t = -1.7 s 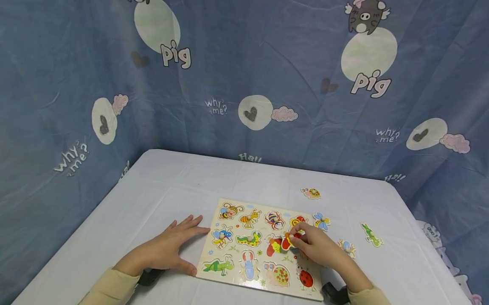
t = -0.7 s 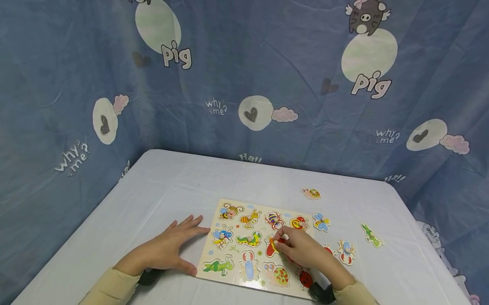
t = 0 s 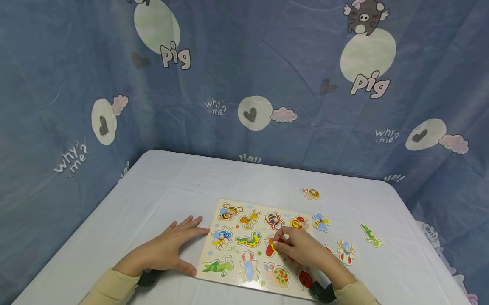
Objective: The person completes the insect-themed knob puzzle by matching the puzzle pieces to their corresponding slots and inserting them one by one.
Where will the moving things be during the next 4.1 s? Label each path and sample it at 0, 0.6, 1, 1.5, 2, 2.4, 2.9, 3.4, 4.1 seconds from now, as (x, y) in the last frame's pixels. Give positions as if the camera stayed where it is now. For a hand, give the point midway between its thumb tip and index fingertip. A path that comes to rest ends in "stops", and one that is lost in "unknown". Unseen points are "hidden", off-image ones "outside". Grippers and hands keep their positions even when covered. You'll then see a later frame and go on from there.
right hand: (265, 244) (281, 230) (291, 224) (303, 220) (311, 218) (312, 219) (313, 219) (314, 220) (320, 220)

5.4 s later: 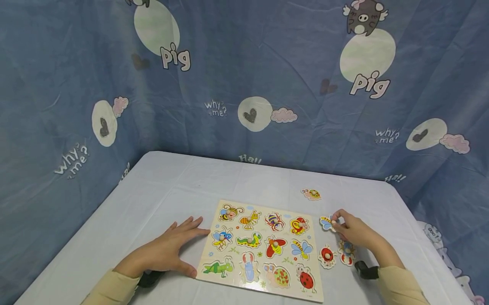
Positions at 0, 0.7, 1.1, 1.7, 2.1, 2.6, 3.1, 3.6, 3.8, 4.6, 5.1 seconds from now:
blue dragonfly puzzle piece: (329, 223) (324, 228) (317, 233) (309, 241) (304, 244) (301, 247) stops
right hand: (323, 223) (318, 229) (312, 234) (303, 240) (299, 242) (296, 246) (295, 248) stops

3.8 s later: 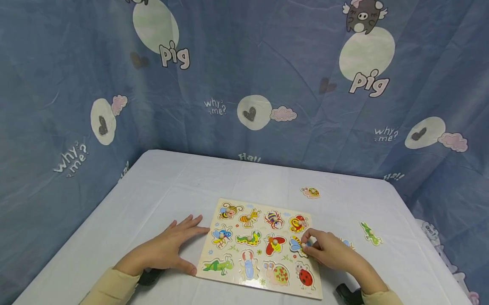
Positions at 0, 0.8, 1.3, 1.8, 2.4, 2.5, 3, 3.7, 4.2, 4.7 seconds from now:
right hand: (293, 247) (294, 249) (294, 249) (294, 248) (293, 248) (293, 248) (298, 240) (342, 221) (362, 220) (367, 227)

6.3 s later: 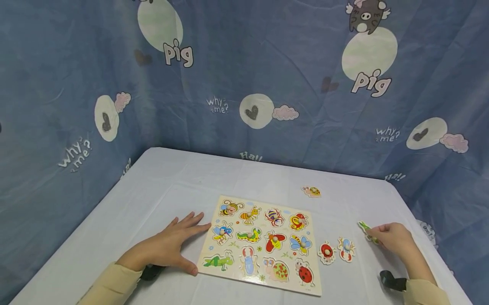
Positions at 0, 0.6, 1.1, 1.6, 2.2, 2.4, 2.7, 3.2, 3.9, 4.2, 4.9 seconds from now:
green grasshopper puzzle piece: (368, 232) (343, 221) (320, 220) (299, 223) (277, 232) (270, 236) (261, 240) (240, 249) (216, 260) stops
right hand: (360, 234) (336, 222) (313, 221) (293, 225) (273, 234) (267, 237) (258, 240) (238, 250) (217, 259) (214, 260) (212, 261)

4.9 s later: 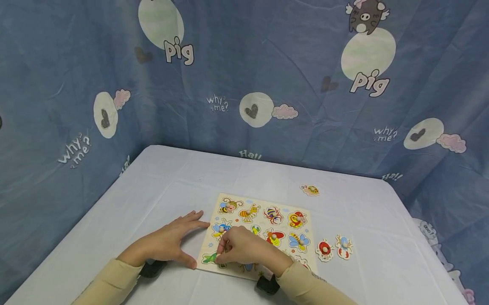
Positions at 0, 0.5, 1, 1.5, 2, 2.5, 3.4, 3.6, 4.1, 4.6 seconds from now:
right hand: (212, 258) (212, 258) (225, 245) (257, 238) (293, 237) (317, 231) (331, 243) (332, 244) stops

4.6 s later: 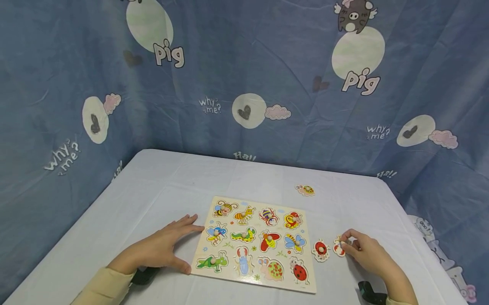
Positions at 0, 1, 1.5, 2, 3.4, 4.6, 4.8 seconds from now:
blue stag beetle puzzle piece: (340, 246) (341, 243) (342, 242) (344, 240) (283, 239) (242, 261) (242, 260)
right hand: (332, 243) (336, 241) (335, 241) (336, 238) (276, 237) (238, 258) (236, 259)

